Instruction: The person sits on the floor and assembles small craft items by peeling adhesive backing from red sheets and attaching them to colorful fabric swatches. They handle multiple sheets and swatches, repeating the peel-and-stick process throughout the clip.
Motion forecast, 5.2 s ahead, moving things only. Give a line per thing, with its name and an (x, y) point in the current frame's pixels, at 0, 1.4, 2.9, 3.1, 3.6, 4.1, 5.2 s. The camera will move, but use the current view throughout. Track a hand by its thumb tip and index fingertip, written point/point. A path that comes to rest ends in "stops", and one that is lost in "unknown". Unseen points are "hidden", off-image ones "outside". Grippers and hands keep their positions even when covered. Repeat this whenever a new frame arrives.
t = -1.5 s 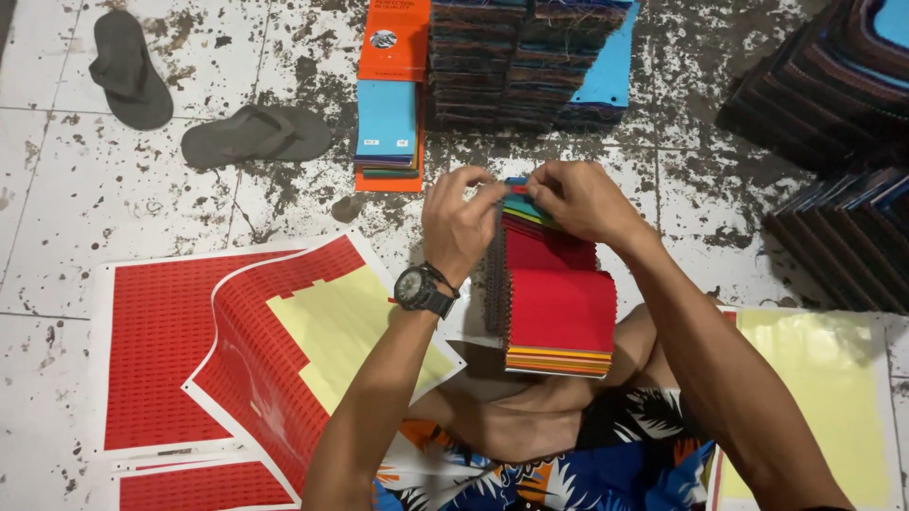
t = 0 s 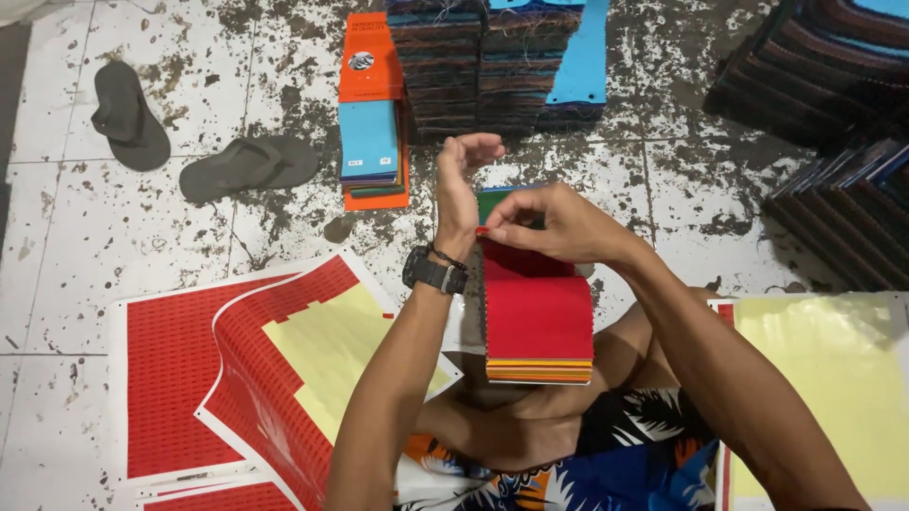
multicolored fabric swatch book: (537, 288) (542, 282) (537, 280) (537, 281) (537, 277) (518, 283) (502, 291)
red sticker sheet with exposed yellow backing: (320, 369) (320, 369) (320, 369) (320, 369) (320, 369) (320, 369) (338, 402)
small red sticker: (481, 231) (491, 203) hidden hidden hidden hidden hidden
left hand: (442, 140)/(496, 137) (451, 213)/(472, 197) (490, 236)/(493, 212) (488, 235)/(490, 214) (484, 231)/(488, 209) (322, 310)/(343, 298) (349, 423)/(314, 391)
right hand: (494, 238)/(486, 230) (517, 189)/(528, 197) (557, 313)/(538, 298) (552, 350)/(539, 332) (545, 354)/(534, 331) (461, 388)/(449, 368) (333, 409)/(338, 383)

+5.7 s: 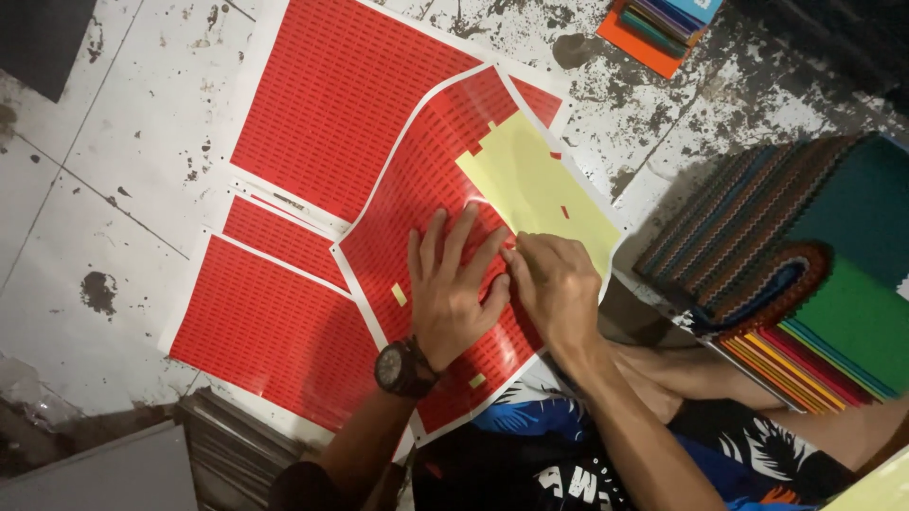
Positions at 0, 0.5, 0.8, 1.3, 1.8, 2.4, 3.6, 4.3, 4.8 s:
red sticker sheet with exposed yellow backing: (473, 241) (477, 243) (479, 243) (481, 245) (487, 247) (488, 247) (487, 241) (484, 240) (496, 232)
left hand: (505, 274)/(504, 232) (509, 259)/(502, 237) (490, 247)/(487, 241) (509, 262)/(501, 232) (518, 267)/(478, 213) (501, 257)/(467, 217) (498, 244)/(454, 197) (476, 226)/(442, 185) (425, 207)/(383, 169)
right hand: (509, 253)/(518, 239) (515, 248)/(522, 244) (499, 253)/(513, 227) (503, 245)/(519, 231) (516, 256)/(518, 240) (504, 243)/(520, 231) (509, 229)/(514, 225) (486, 226)/(502, 215) (497, 253)/(503, 248)

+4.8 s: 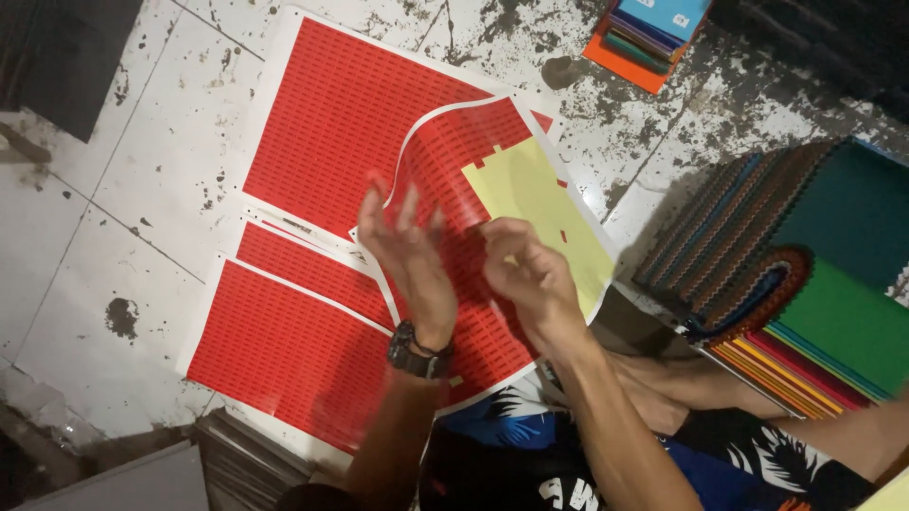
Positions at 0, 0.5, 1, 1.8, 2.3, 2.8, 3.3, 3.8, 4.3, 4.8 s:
small red sticker: hidden (677, 218) (900, 278) (841, 166) hidden hidden hidden hidden hidden hidden
small red sticker: hidden (666, 129) outside hidden hidden (849, 139) (847, 174) (838, 163) (836, 165) hidden
small red sticker: hidden (644, 119) hidden hidden hidden hidden hidden hidden hidden (849, 137)
left hand: (407, 225)/(370, 192) (624, 186)/(662, 214) outside/(893, 273) (791, 174)/(828, 171) (811, 174)/(835, 175) (788, 154)/(877, 102) (800, 163)/(896, 117) (783, 142)/(831, 157) (794, 154)/(826, 169) (779, 152)/(875, 125)
right hand: (479, 267)/(486, 262) (701, 230)/(707, 205) (903, 305)/(894, 292) (855, 187)/(841, 185) (858, 184)/(884, 150) (855, 210)/(853, 217) (869, 197)/(857, 196) (858, 187)/(844, 189) (857, 186)/(870, 163) (838, 208)/(854, 209)

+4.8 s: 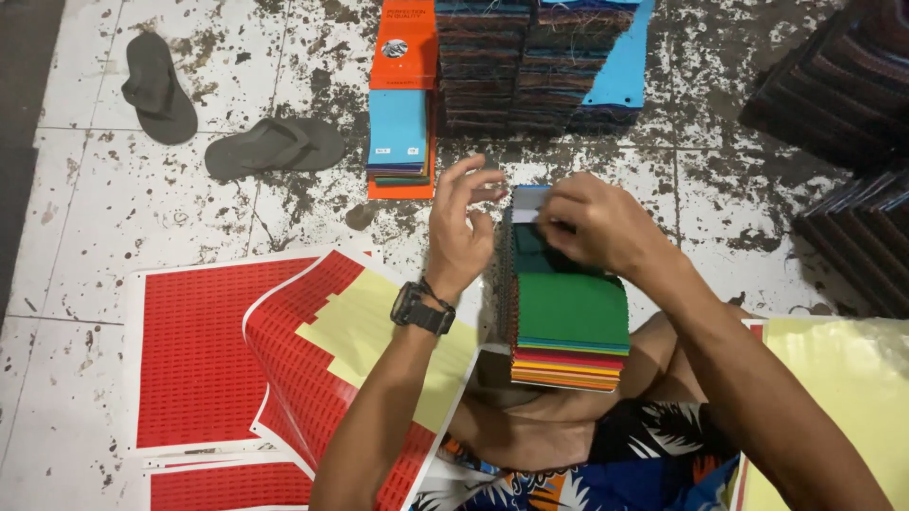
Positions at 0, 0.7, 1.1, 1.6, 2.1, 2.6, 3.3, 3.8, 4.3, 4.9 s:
small red sticker: (497, 189) (524, 200) (526, 201) hidden hidden hidden hidden hidden hidden hidden
small red sticker: hidden hidden hidden (495, 195) (520, 208) (527, 207) (524, 202) (522, 199) hidden hidden
left hand: (472, 215)/(501, 178) (476, 204)/(505, 188) (496, 212)/(515, 208) (473, 204)/(496, 163) (499, 198)/(517, 165) (519, 209)/(514, 208) (490, 207)/(517, 204) (479, 206)/(507, 196) (511, 159)/(535, 138) (527, 163)/(547, 141)
right hand: (542, 224)/(547, 221) (532, 212)/(531, 214) (534, 210)/(534, 211) (545, 213)/(549, 212) (533, 216)/(532, 219) (533, 216)/(534, 217) (538, 209)/(537, 209) (540, 201)/(542, 197) (524, 232)/(513, 216) (522, 223)/(520, 221)

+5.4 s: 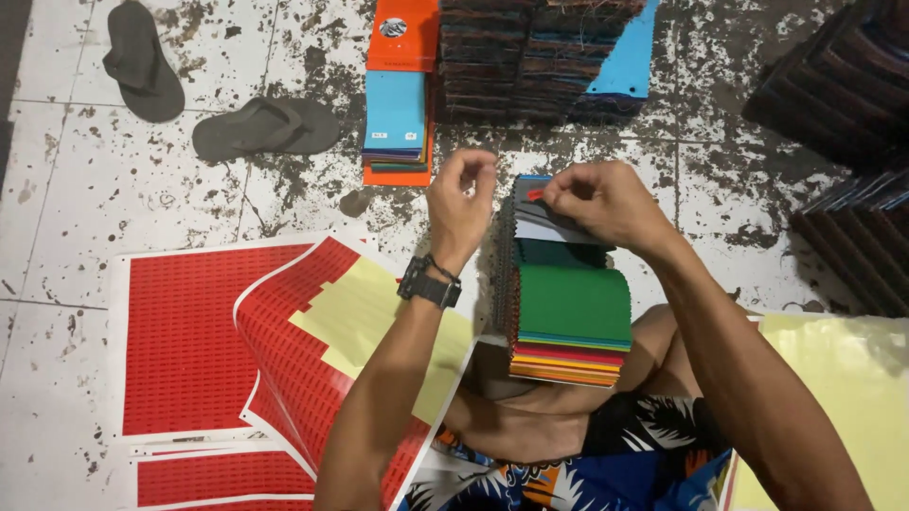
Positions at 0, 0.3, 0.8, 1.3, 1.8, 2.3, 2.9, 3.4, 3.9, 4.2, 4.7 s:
left hand: (491, 166)/(494, 160) (492, 200)/(505, 191) (491, 208)/(512, 191) (484, 203)/(514, 184) (505, 196)/(519, 196) (491, 208)/(521, 178) (488, 215)/(519, 190) (492, 210)/(528, 195) (495, 212)/(528, 197) (498, 212)/(526, 195) (280, 340)/(295, 324)
right hand: (548, 204)/(546, 202) (537, 197)/(536, 197) (540, 199)/(540, 200) (540, 197)/(537, 198) (542, 202)/(540, 204) (560, 200)/(561, 196) (575, 202)/(543, 169) (587, 245)/(574, 228) (593, 310)/(573, 290) (578, 339)/(566, 304) (522, 371)/(505, 344)

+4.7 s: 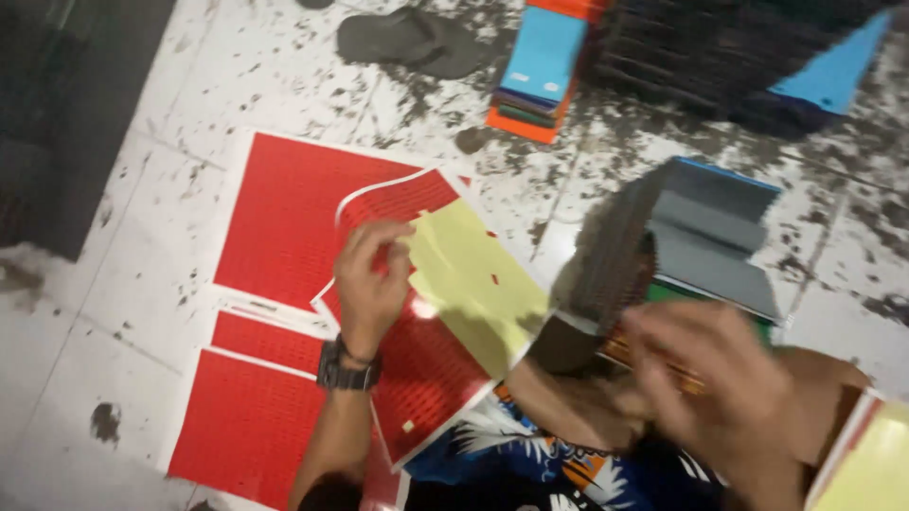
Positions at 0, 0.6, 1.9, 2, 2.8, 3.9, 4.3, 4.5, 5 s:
red sticker sheet with exposed yellow backing: (433, 305) (420, 317) (415, 318) (415, 315) (413, 315) (410, 312) (401, 310) (407, 313) (399, 307)
left hand: (393, 245)/(411, 235) (417, 320)/(396, 287) (419, 302)/(398, 272) (420, 301)/(398, 270) (408, 299)/(369, 260) (410, 290)/(351, 247) (385, 281)/(292, 253) (380, 276)/(287, 253) (320, 267)/(270, 253)
right hand: (640, 351)/(634, 319) (410, 299)/(425, 279) (415, 285)/(425, 271) (415, 285)/(420, 278) (412, 281)/(422, 269) (410, 273)/(411, 267) (408, 288)/(398, 267) (396, 270)/(412, 256) (380, 276)/(383, 270)

